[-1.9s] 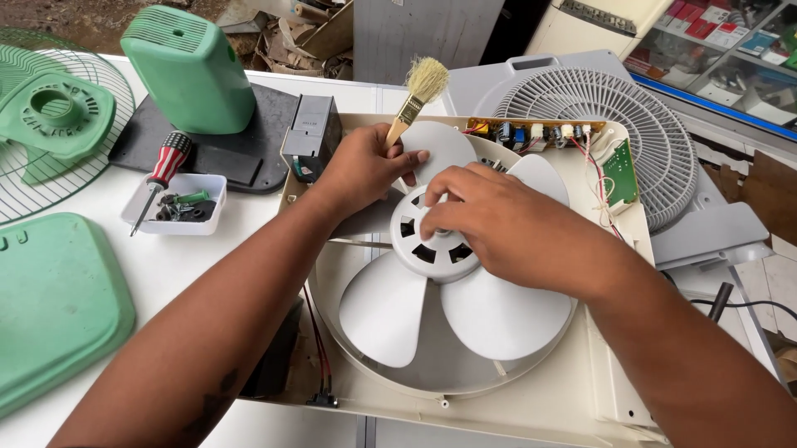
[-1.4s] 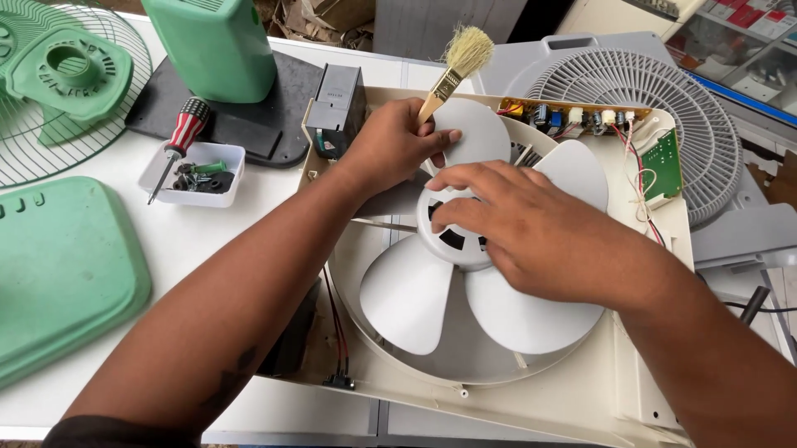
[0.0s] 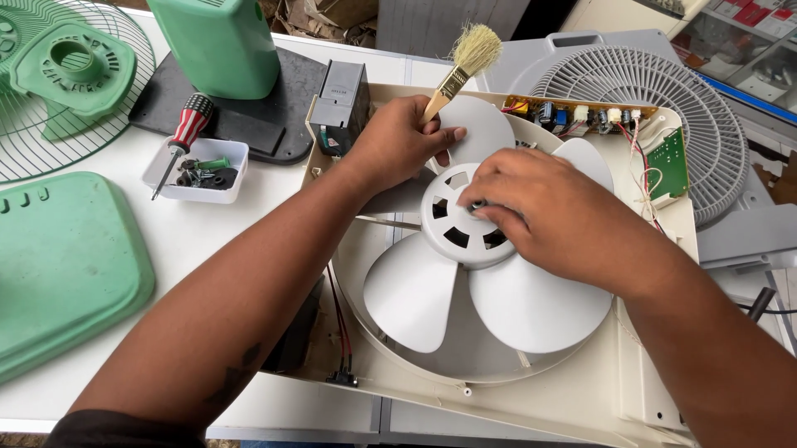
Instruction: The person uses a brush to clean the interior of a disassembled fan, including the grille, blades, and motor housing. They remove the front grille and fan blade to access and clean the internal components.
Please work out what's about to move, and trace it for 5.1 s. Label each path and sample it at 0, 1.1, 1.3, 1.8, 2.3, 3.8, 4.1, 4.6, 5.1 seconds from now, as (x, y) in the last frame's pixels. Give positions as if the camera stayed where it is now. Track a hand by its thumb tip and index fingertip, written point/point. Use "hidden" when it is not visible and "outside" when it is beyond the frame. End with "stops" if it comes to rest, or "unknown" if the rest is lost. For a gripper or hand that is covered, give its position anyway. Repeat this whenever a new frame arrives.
wooden paintbrush with red tip: (446, 91) (471, 100) (466, 95) (194, 37) (204, 113) (452, 133) stops
small metal nut: (476, 205) (501, 117) hidden hidden hidden hidden hidden hidden hidden
dark metal washer: (477, 207) (477, 207) (477, 207) (477, 207) (477, 207) (478, 204) (478, 203) (476, 200) (495, 172)
left hand: (464, 135)/(421, 135) (508, 140)/(505, 109) (500, 118)/(480, 121) (237, 74)/(222, 73) (237, 123)/(198, 160) (444, 153)/(436, 133) (431, 156)/(436, 136) (427, 157)/(434, 137) (431, 149)/(446, 130)
right hand: (486, 210)/(465, 210) (517, 108)/(516, 111) (516, 101)/(497, 102) (429, 224)/(414, 188) (432, 223)/(416, 186) (476, 214)/(473, 204) (477, 214)/(477, 196) (484, 202)/(483, 188) (504, 178)/(507, 151)

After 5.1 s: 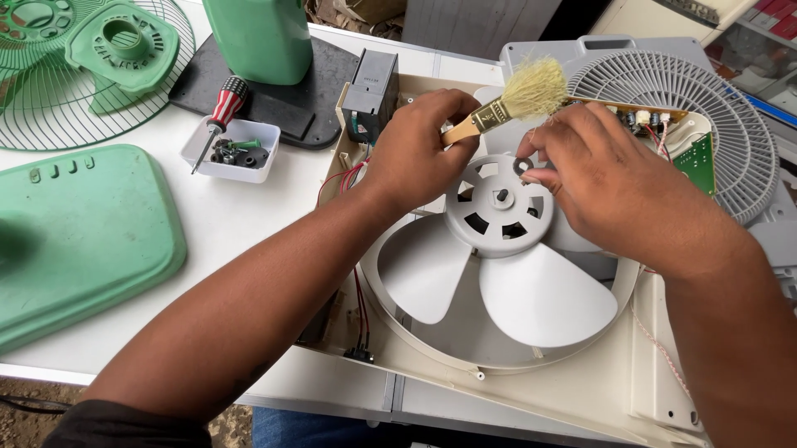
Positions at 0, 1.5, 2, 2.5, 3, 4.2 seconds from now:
wooden paintbrush with red tip: (477, 123) (234, 100) (525, 80) (736, 74) (581, 129) (577, 183)
left hand: (461, 141)/(476, 123) (251, 132)/(216, 140) (485, 162)/(481, 130) (517, 75)/(563, 61) (461, 104)/(467, 97) (470, 132)/(454, 89)
right hand: (532, 172)/(537, 145) (467, 212)/(442, 178) (543, 174)/(539, 102) (758, 39)/(741, 50) (591, 158)/(581, 88) (556, 196)/(544, 195)

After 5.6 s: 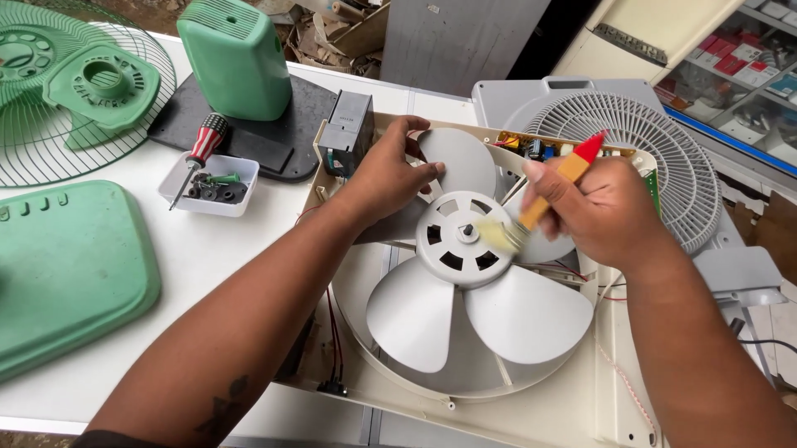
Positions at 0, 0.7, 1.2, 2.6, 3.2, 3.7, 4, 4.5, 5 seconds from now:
wooden paintbrush with red tip: (543, 202) (599, 169) (602, 156) (569, 147) (540, 210) (525, 224) (527, 228) (525, 220) (523, 206)
left hand: (441, 167)/(427, 130) (458, 306)/(520, 217) (458, 290)/(514, 215) (456, 280)/(512, 207) (407, 168)/(417, 168) (359, 359)/(372, 349) outside/(459, 395) (474, 443)/(467, 396) (477, 437)/(474, 391)
right hand: (534, 165)/(526, 213) (605, 112)/(579, 162) (615, 98)/(584, 150) (566, 105)/(558, 141) (480, 255)/(490, 185) (453, 280)/(447, 176) (456, 287)/(457, 182) (471, 295)/(423, 202) (484, 292)/(419, 214)

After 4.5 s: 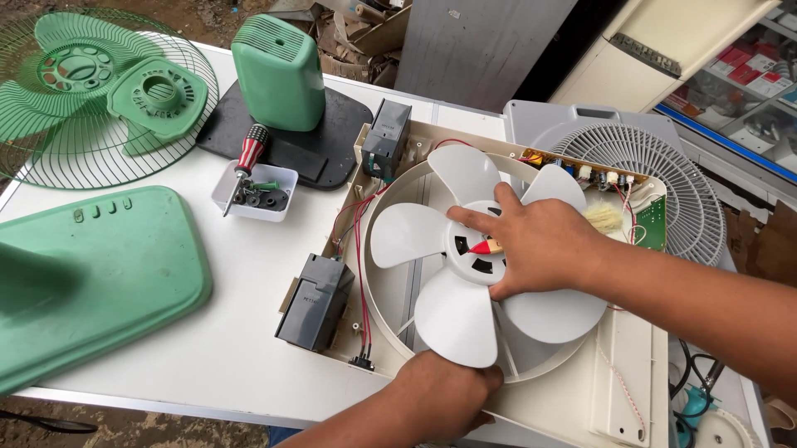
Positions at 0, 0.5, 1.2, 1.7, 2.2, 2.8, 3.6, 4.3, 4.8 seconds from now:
wooden paintbrush with red tip: (542, 233) (540, 220) (653, 123) (740, 197) outside (701, 166) (682, 150) (665, 135) (571, 172)
light grey five-blade fan propeller: (489, 243) (491, 244) (573, 167) (656, 188) (759, 284) (634, 168) (515, 157) (374, 89) (485, 153)
left hand: (487, 424)/(481, 384) (490, 419)/(488, 380) (490, 402)/(479, 369) (499, 416)/(483, 382) (497, 421)/(480, 389) (475, 289)/(446, 252) (499, 188)/(502, 198) (385, 123)/(400, 111) (466, 189)/(463, 165)
right hand: (491, 296)/(450, 211) (502, 294)/(446, 222) (595, 237)/(508, 132) (647, 268)/(626, 137) (692, 341)/(782, 214) (746, 219)/(649, 193) (598, 123)/(534, 133) (691, 156)/(680, 140) (563, 191)/(574, 171)

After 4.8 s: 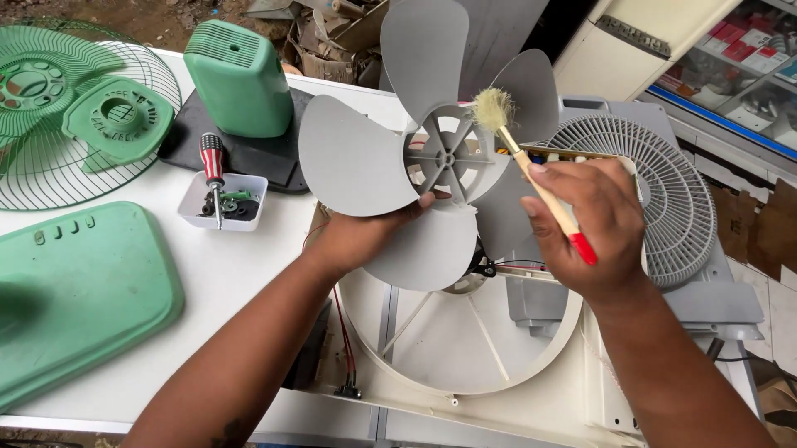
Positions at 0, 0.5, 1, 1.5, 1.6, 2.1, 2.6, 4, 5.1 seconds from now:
wooden paintbrush with red tip: (536, 177) (530, 223) (502, 227) (559, 219) (579, 205) (529, 248) (516, 232) (563, 238) (580, 222)
light grey five-blade fan propeller: (448, 158) (448, 170) (464, 183) (474, 181) (461, 164) (441, 140) (411, 121) (481, 202) (489, 218)
left hand: (428, 199)/(429, 171) (448, 209)/(417, 180) (437, 227)/(441, 198) (439, 224)/(442, 172) (432, 211)/(432, 166) (433, 182)/(423, 164) (427, 162)/(388, 146) (474, 237)/(446, 190) (463, 244)/(453, 223)
right hand: (529, 198)/(538, 176) (533, 207)/(521, 217) (509, 219)/(495, 211) (569, 198)/(540, 213) (591, 192)/(573, 204) (526, 255)/(522, 253) (514, 242)/(507, 242) (583, 222)/(560, 239) (597, 195)/(560, 220)

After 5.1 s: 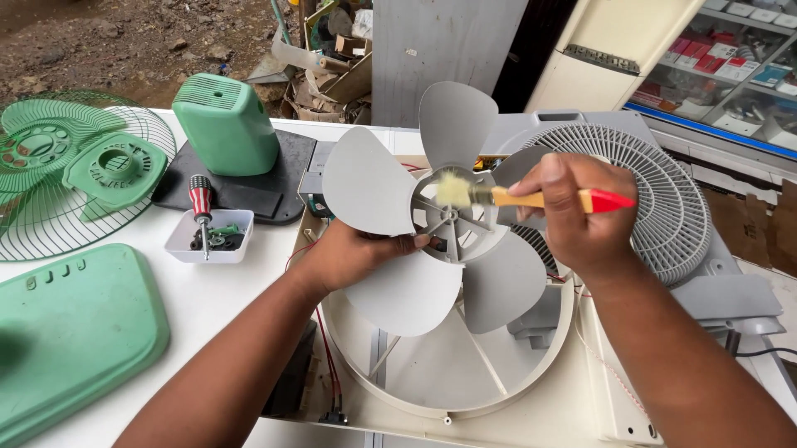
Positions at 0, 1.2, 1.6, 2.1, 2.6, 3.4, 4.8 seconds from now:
wooden paintbrush with red tip: (533, 198) (547, 215) (512, 209) (503, 213) (513, 197) (482, 224) (497, 230)
light grey five-blade fan propeller: (453, 214) (448, 196) (428, 174) (425, 167) (423, 169) (425, 170) (429, 173)
left hand: (429, 241)/(421, 225) (418, 232)/(425, 208) (421, 219)/(407, 198) (420, 210)/(396, 196) (418, 205)/(393, 188) (418, 207)/(395, 189) (404, 210)/(398, 164)
right hand: (541, 166)/(516, 202) (577, 191)/(545, 210) (515, 204)/(517, 221) (505, 223)/(507, 221) (519, 212)/(509, 211) (486, 212)/(483, 223) (505, 204)/(485, 229)

